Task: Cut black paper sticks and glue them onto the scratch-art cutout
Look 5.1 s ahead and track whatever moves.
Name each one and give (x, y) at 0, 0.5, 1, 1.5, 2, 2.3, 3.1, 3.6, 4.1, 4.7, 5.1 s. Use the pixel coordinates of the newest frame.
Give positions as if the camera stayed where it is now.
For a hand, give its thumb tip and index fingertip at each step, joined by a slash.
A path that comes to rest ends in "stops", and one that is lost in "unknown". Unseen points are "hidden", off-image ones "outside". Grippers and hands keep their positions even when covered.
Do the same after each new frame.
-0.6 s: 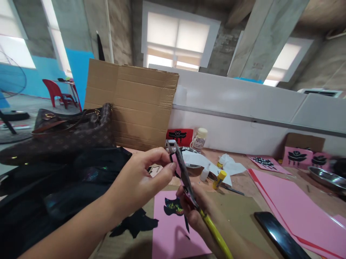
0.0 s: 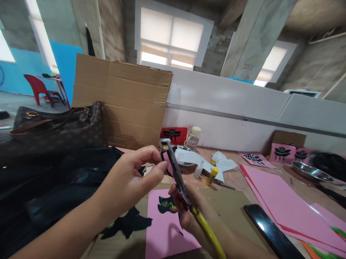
scissors with yellow and red handles: (186, 198) (186, 198) (186, 198) (186, 198) (185, 198) (186, 198) (204, 183) (212, 179) (213, 177) (198, 190) (190, 194)
small pink and black paper piece: (168, 163) (169, 164) (169, 164) (169, 165) (169, 165) (169, 166) (168, 172) (191, 202) (191, 196) (183, 181) (177, 175)
left hand: (165, 162)/(163, 174) (167, 163)/(165, 176) (167, 163)/(166, 176) (167, 164)/(165, 175) (168, 163)/(165, 175) (167, 164)/(167, 176) (170, 172)/(172, 184) (192, 201)/(191, 216) (191, 192)/(189, 201) (186, 179)/(181, 183) (179, 171)/(172, 171)
right hand: (166, 219)/(168, 201) (167, 213)/(170, 204) (164, 215)/(168, 201) (165, 218)/(169, 203) (165, 216)/(170, 203) (163, 218)/(169, 202) (191, 191)/(185, 183) (188, 193)/(194, 179) (189, 192)/(193, 178) (193, 213)/(180, 190) (187, 220)/(170, 193)

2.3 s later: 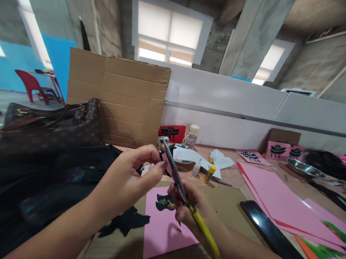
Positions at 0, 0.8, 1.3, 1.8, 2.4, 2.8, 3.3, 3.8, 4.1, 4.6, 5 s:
scissors with yellow and red handles: (183, 196) (202, 180) (210, 176) (211, 175) (196, 188) (187, 191) (187, 191) (187, 192) (186, 191) (187, 192) (189, 190)
small pink and black paper piece: (167, 163) (166, 170) (189, 199) (188, 194) (181, 179) (175, 173) (175, 173) (175, 173) (175, 173) (175, 174) (174, 171)
left hand: (165, 162)/(164, 173) (168, 170)/(170, 181) (189, 199)/(188, 214) (189, 189)/(186, 198) (184, 176)/(179, 181) (177, 169)/(169, 169) (174, 166)/(168, 173) (174, 165)/(167, 171) (173, 165)/(167, 171) (173, 167)/(166, 171) (175, 165)/(170, 170)
right hand: (161, 215)/(167, 199) (189, 189)/(183, 181) (186, 191)/(191, 177) (187, 189)/(191, 176) (190, 210)/(177, 187) (184, 218)/(168, 191) (178, 210)/(169, 192) (177, 215)/(170, 191) (178, 215)/(169, 191) (179, 217)/(169, 193) (175, 214)/(174, 190)

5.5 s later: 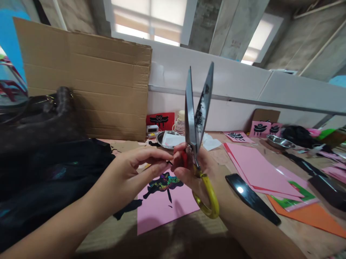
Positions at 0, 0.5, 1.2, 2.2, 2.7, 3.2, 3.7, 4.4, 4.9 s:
scissors with yellow and red handles: (195, 155) (199, 149) (170, 171) (169, 173) (169, 173) (168, 173) (168, 173) (167, 173) (189, 154)
small pink and black paper piece: (168, 163) (170, 165) (145, 148) (143, 150) (143, 149) (144, 149) (143, 149) (142, 150) (157, 152)
left hand: (167, 164)/(175, 160) (172, 169)/(175, 167) (154, 154)/(142, 156) (155, 151)/(144, 156) (153, 153)/(144, 159) (154, 154)/(143, 159) (154, 153)/(142, 157) (153, 156)/(143, 157) (164, 153)/(160, 153)
right hand: (167, 172)/(175, 154) (171, 167)/(179, 152) (158, 195)/(156, 174) (160, 195)/(155, 175) (157, 195)/(156, 176) (157, 197)/(156, 175) (155, 194)/(155, 177) (153, 199)/(157, 178) (169, 168)/(171, 157)

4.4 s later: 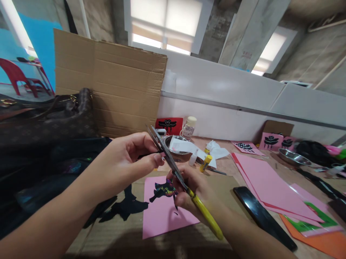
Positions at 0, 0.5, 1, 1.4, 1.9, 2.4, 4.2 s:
scissors with yellow and red handles: (180, 178) (204, 161) (215, 153) (211, 153) (209, 152) (182, 175) (209, 139)
small pink and black paper piece: (160, 153) (175, 156) (187, 172) (187, 180) (185, 178) (170, 158) hidden
left hand: (171, 160)/(160, 160) (182, 159)/(177, 158) (199, 179)/(186, 179) (188, 173)/(186, 178) (186, 171)/(183, 178) (173, 148)/(165, 157) unknown
right hand: (169, 202)/(168, 182) (186, 174)/(184, 162) (185, 170)/(194, 157) (183, 170)/(188, 159) (182, 171)/(188, 158) (177, 190)/(166, 175) (181, 160)/(187, 136)

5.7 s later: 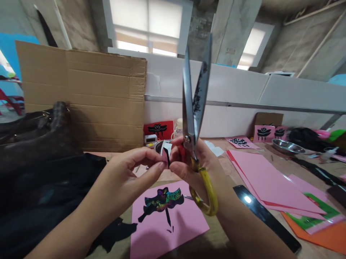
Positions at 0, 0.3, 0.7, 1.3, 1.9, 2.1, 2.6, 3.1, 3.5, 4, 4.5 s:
scissors with yellow and red handles: (192, 144) (191, 146) (193, 142) (189, 147) (173, 171) (168, 172) (167, 175) stops
small pink and black paper piece: (165, 158) (169, 161) (170, 162) (170, 163) (147, 137) (143, 137) stops
left hand: (166, 163)/(165, 167) (167, 168)/(166, 178) (167, 167)/(167, 177) (167, 168)/(165, 177) (151, 146)/(150, 151) (152, 146)/(147, 151) (148, 147)/(144, 152) stops
right hand: (160, 168)/(172, 147) (166, 166)/(173, 150) (165, 166)/(170, 150) (169, 162)/(171, 150) (162, 197)/(156, 171) (157, 199)/(154, 175) (138, 204)/(155, 180) (142, 202)/(151, 180) (134, 207)/(151, 181) (146, 201)/(154, 183) (141, 197)/(157, 183)

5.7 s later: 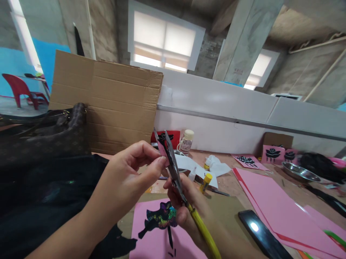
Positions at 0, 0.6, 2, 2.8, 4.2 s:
right hand: (171, 212)/(164, 194) (170, 210)/(168, 197) (154, 215)/(166, 198) (158, 212)/(169, 202) (152, 219)/(166, 200)

